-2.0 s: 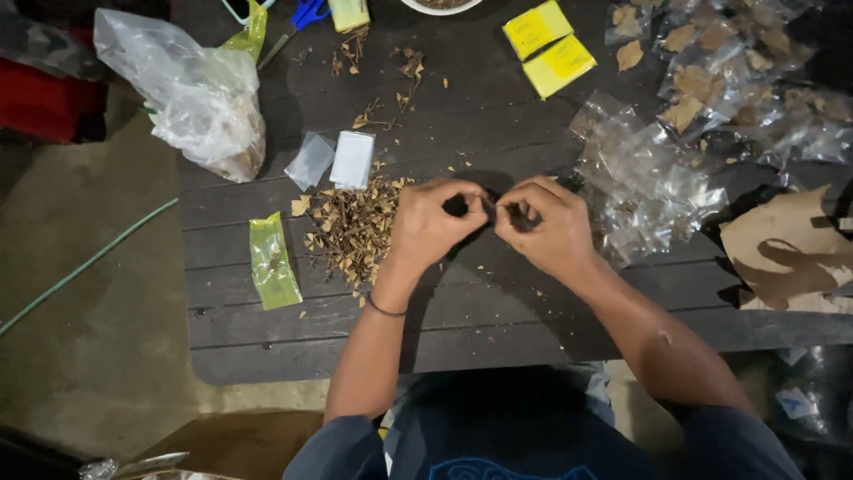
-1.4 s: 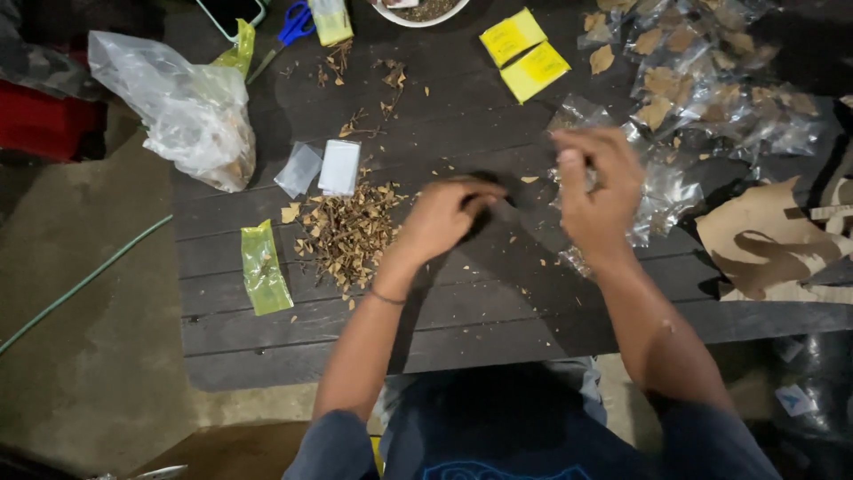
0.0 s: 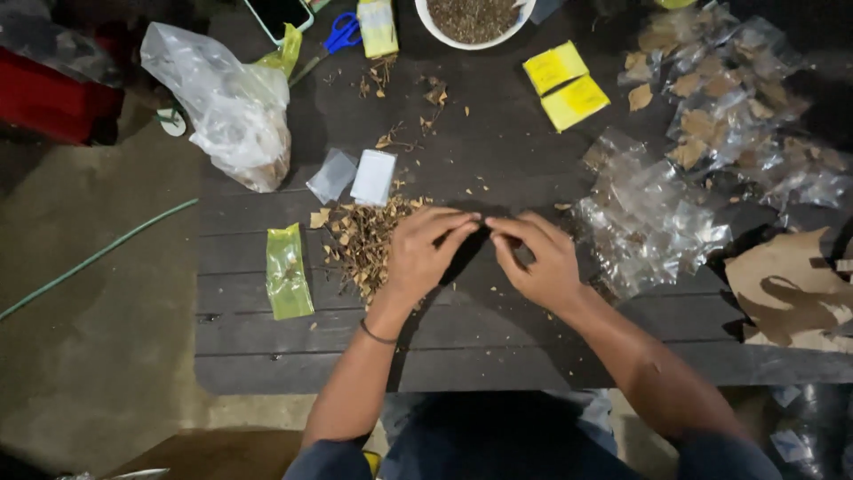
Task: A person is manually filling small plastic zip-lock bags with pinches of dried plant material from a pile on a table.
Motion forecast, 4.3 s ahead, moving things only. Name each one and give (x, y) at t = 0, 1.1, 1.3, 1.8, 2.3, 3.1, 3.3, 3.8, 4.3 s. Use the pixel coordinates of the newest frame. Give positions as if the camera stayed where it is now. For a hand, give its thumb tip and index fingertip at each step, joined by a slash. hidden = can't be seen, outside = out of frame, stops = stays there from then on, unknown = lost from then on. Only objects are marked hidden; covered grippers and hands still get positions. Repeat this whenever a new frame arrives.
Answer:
small clear zip-lock bag of dried herbs: hidden hidden hidden hidden hidden (516, 122) (516, 122) (519, 106) (516, 102)
left hand: (476, 225)/(474, 221) (490, 232)/(489, 229) (485, 224)/(489, 222) (490, 240)/(485, 238) (489, 244)/(486, 246) (508, 197)/(506, 184) (522, 148)/(515, 113) (528, 109)/(524, 88) (529, 111)/(532, 93)
right hand: (498, 234)/(487, 220) (515, 230)/(503, 217) (513, 232)/(502, 218) (509, 231)/(500, 216) (509, 234)/(498, 218) (555, 212)/(549, 202) (558, 211)/(549, 201) (567, 203)/(561, 194) (566, 197)/(559, 189)

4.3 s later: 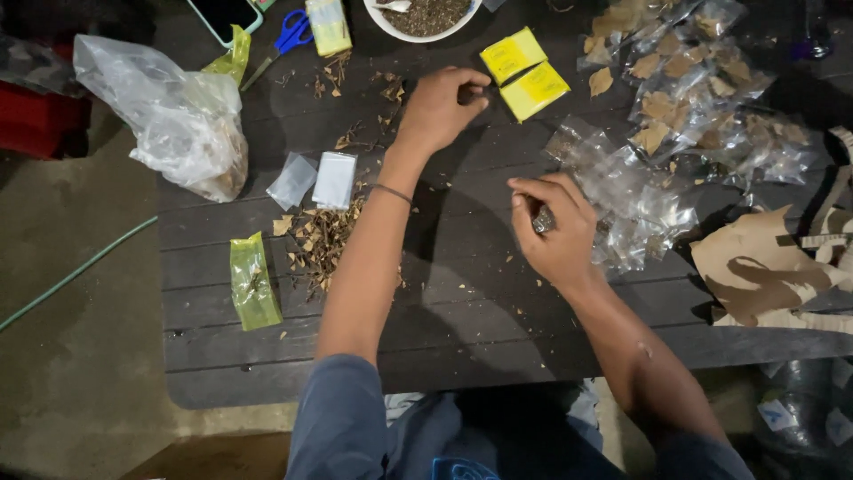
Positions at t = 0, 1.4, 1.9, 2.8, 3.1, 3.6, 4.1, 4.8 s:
small clear zip-lock bag of dried herbs: (471, 95) (475, 211) (481, 209) (485, 216) (475, 207) (476, 212) (470, 216) (472, 225)
left hand: (485, 102)/(488, 83) (469, 207)/(466, 185) (471, 213)/(471, 199) (464, 214)/(472, 200) (466, 210)/(467, 188) (469, 213)/(472, 205) (460, 221)/(458, 215) (444, 215)/(453, 212)
right hand: (519, 192)/(512, 184) (492, 199)/(490, 193) (492, 200)/(489, 195) (505, 198)/(493, 195) (489, 204)/(492, 182) (483, 207)/(480, 205) (526, 197)/(518, 190) (488, 218)/(491, 220)

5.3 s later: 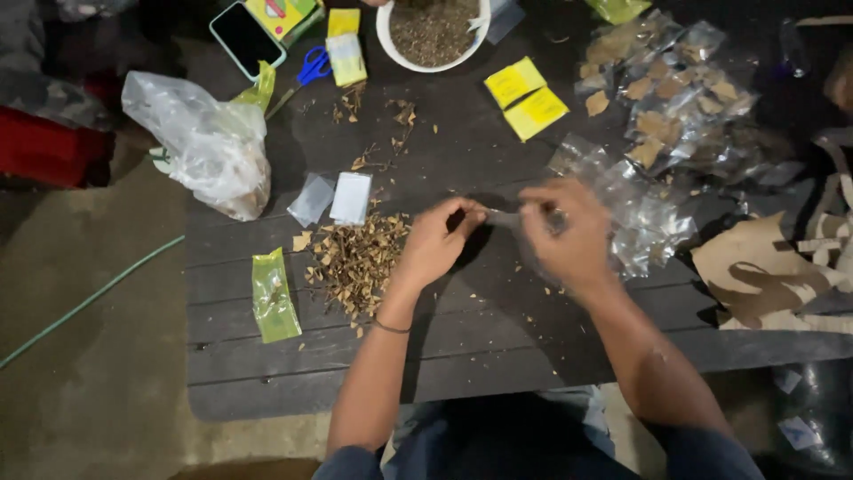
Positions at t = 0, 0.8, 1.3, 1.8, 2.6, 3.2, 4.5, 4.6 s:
small clear zip-lock bag of dried herbs: (503, 219) (541, 242) hidden hidden hidden hidden hidden hidden
small clear zip-lock bag of dried herbs: hidden hidden hidden hidden (484, 118) (504, 122) (465, 227) (465, 223)
left hand: (483, 217)/(485, 210) (485, 225)/(473, 227) (447, 232)/(446, 227) (447, 234)/(447, 223) (462, 224)/(456, 222) (511, 142)/(507, 114) (465, 225)/(467, 216) (465, 224)/(469, 214)
right hand: (526, 203)/(525, 198) (578, 192)/(573, 187) (468, 239)/(461, 229) (482, 233)/(471, 224) (495, 227)/(481, 221) (500, 230)/(483, 222) (482, 228)/(477, 220) (483, 227)/(478, 220)

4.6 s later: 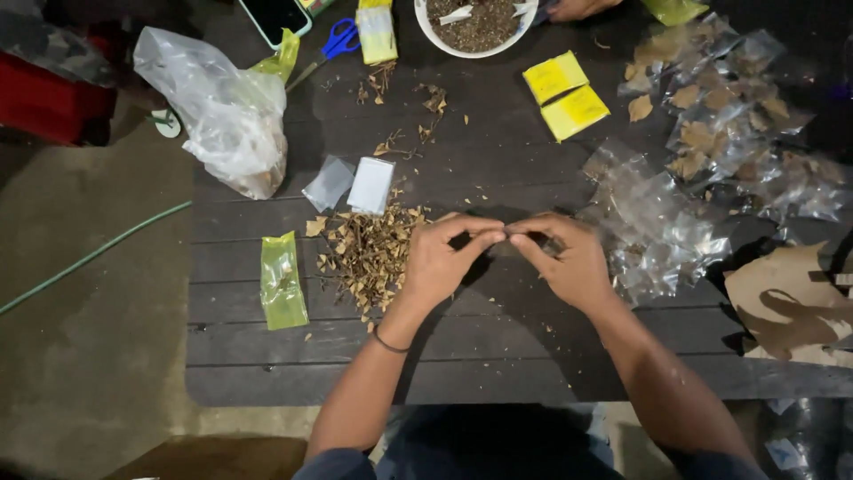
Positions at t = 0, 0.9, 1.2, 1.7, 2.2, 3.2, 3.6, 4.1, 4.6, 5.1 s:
small clear zip-lock bag of dried herbs: (507, 233) (508, 235) (507, 238) (504, 237) (505, 241) (499, 245) (505, 246) (495, 246) (506, 250) (501, 253)
left hand: (499, 231)/(506, 220) (498, 241)/(503, 221) (502, 246)/(503, 226) (500, 244)/(501, 232) (495, 245)/(495, 239) (490, 245)/(495, 238) (491, 251)/(496, 242) (484, 253)/(491, 239) (492, 251)/(498, 240) (497, 248)/(497, 237)

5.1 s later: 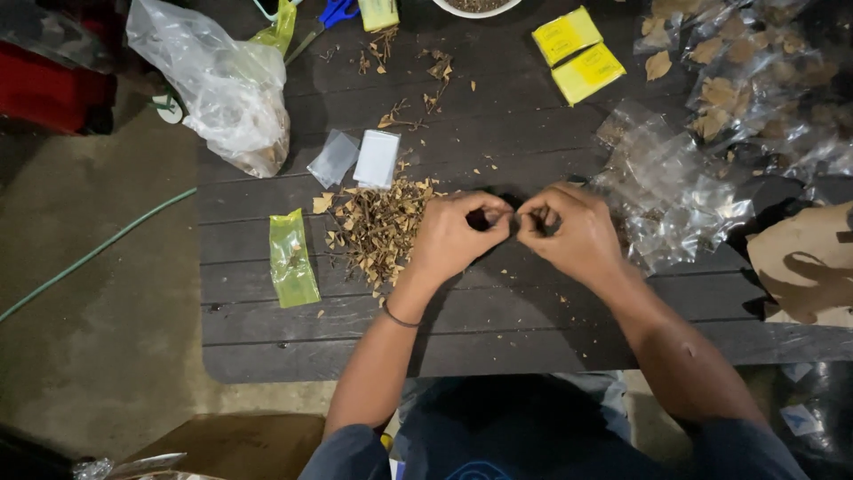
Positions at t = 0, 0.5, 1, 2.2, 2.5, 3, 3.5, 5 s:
small clear zip-lock bag of dried herbs: (514, 220) (514, 216) (552, 213) hidden hidden hidden hidden hidden
small clear zip-lock bag of dried herbs: hidden hidden hidden hidden hidden hidden (584, 76) (526, 199)
left hand: (510, 215)/(510, 203) (479, 202)/(489, 186) (526, 205)/(539, 193) (590, 208)/(598, 184) (607, 218)/(617, 183) (619, 228)/(630, 191) (577, 161)/(578, 140) (515, 202)/(516, 189)
right hand: (530, 211)/(525, 210) (541, 205)/(540, 201) (690, 130)/(676, 128) (636, 274)/(638, 262) (658, 269)/(657, 257) (657, 273)/(648, 262) (670, 276)/(661, 262) (536, 205)/(540, 179)

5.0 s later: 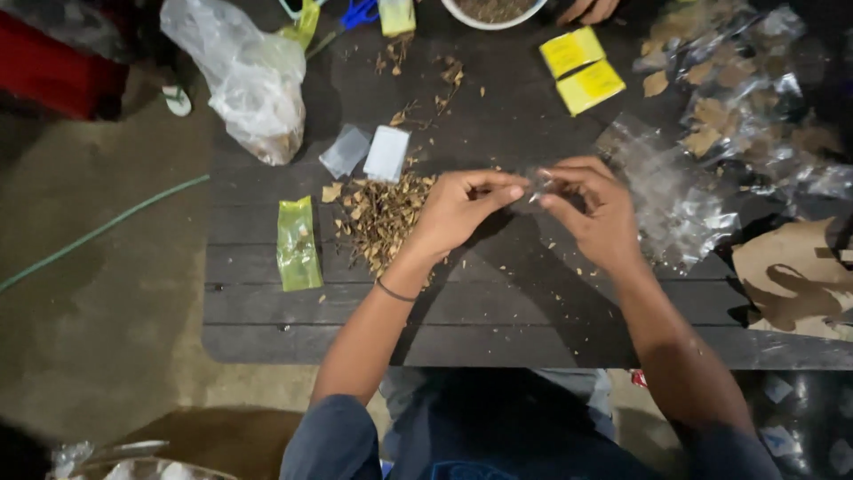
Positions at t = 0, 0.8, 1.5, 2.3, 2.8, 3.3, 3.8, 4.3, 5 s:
small clear zip-lock bag of dried herbs: (533, 191) (530, 197) (537, 207) (550, 218) (580, 265) (627, 249) stops
left hand: (523, 190)/(525, 179) (519, 198)/(523, 185) (529, 213)/(533, 192) (535, 222)/(537, 208) (561, 263)/(567, 245) (551, 251)/(560, 235) (547, 243)/(556, 230) stops
right hand: (542, 198)/(546, 174) (537, 201)/(541, 193) (546, 205)/(548, 194) (572, 222)/(573, 211) (598, 266)/(604, 254) (648, 243)/(657, 231) (647, 242)/(666, 223) (650, 242)/(674, 224) (668, 243)/(680, 228)

